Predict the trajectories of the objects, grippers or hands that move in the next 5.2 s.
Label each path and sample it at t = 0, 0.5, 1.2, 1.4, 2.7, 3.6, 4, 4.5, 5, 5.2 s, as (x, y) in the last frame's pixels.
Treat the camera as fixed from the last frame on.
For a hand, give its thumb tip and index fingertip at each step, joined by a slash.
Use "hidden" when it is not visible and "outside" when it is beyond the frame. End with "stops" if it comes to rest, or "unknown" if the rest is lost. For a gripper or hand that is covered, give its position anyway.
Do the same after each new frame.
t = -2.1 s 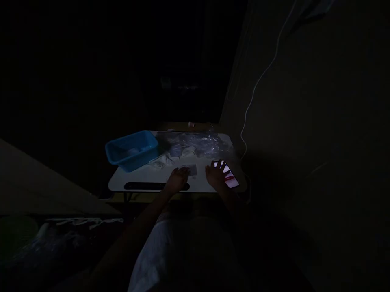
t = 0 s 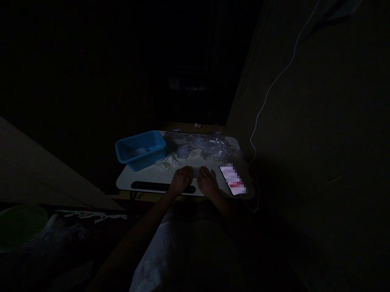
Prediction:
left hand: (190, 175)/(193, 169) (188, 177)/(190, 169) (200, 176)/(200, 168) (199, 177)/(199, 170) (190, 177)/(191, 168) stops
right hand: (198, 178)/(198, 169) (194, 179)/(196, 168) (193, 181)/(195, 167) (194, 182)/(196, 168) (191, 181)/(193, 167) stops

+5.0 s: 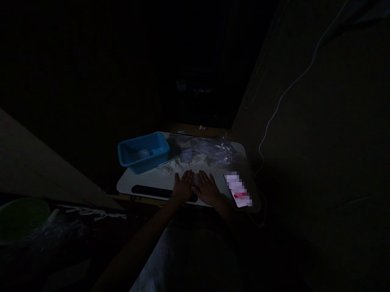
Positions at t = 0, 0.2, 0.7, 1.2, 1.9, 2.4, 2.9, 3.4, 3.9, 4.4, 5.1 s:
left hand: (192, 184)/(194, 173) (191, 184)/(192, 172) (193, 182)/(197, 172) (193, 183)/(197, 175) (194, 184)/(195, 174) (190, 183)/(190, 172) (205, 182)/(204, 172) (205, 182)/(201, 173) (200, 180)/(200, 173) (194, 180)/(196, 172) (192, 181)/(193, 171)
right hand: (192, 187)/(197, 174) (192, 187)/(197, 174) (191, 187)/(196, 174) (192, 187)/(196, 174) (197, 183)/(206, 172) (194, 187)/(200, 173) (195, 187)/(197, 172) (195, 187)/(198, 172) (195, 188)/(198, 173) (194, 187)/(199, 173) (198, 178)/(198, 169)

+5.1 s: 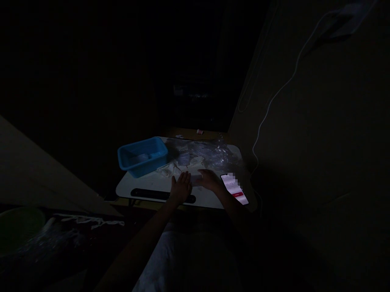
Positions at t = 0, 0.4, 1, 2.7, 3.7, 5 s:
small folded clear plastic bag: (195, 180) (195, 182) (196, 182) (188, 176) (175, 170) (169, 178)
right hand: (196, 181)/(196, 172) (198, 180)/(197, 177) (198, 177)/(197, 177) (189, 174)/(190, 174) (178, 176)/(179, 172) (175, 179)/(175, 177)

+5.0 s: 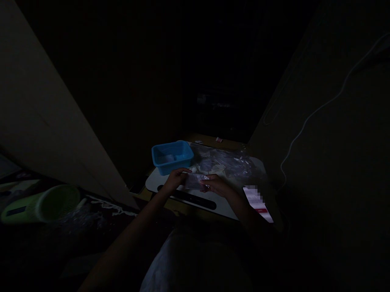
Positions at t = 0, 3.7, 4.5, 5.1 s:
small folded clear plastic bag: (194, 181) (179, 147) hidden hidden
right hand: (201, 182)/(200, 181) (195, 142)/(190, 141) (229, 188)/(225, 182) (225, 184)/(221, 179)

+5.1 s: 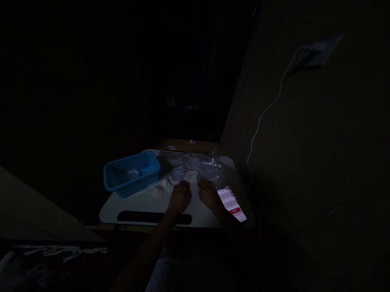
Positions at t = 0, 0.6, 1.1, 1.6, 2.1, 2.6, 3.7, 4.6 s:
crumpled clear plastic bag: (192, 178) (191, 187) (188, 193) (181, 195) (175, 194) (183, 195) (187, 198) (188, 196)
left hand: (190, 192)/(191, 184) (190, 191)/(189, 193) (177, 197)/(178, 197) (169, 205)/(171, 206) (156, 201)/(157, 205) (157, 196)/(161, 194) (173, 185)/(170, 188) (173, 187)/(171, 186)
right hand: (200, 191)/(196, 186) (197, 206)/(189, 201) (203, 190)/(200, 188) (194, 195)/(187, 193) (189, 185)/(187, 182) (210, 164)/(210, 160) (196, 182)/(198, 183) (195, 185)/(199, 185)

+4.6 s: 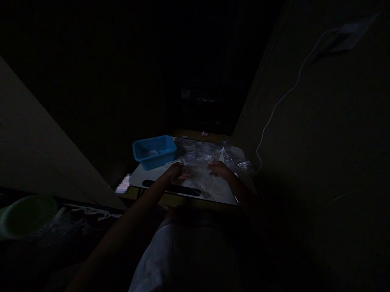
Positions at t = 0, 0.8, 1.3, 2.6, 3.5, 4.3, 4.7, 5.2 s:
crumpled clear plastic bag: (199, 175) (204, 159) (202, 175) (200, 172) (202, 176) (199, 177) (200, 179) (197, 177)
left hand: (186, 166)/(184, 165) (193, 165)/(191, 164) (190, 186)/(192, 184) (187, 173)/(192, 173) (204, 181)/(205, 179) (209, 193)/(209, 188) (206, 195)/(208, 189) (193, 185)/(195, 184)
right hand: (206, 166)/(209, 167) (215, 161)/(214, 163) (211, 170)/(208, 167) unknown

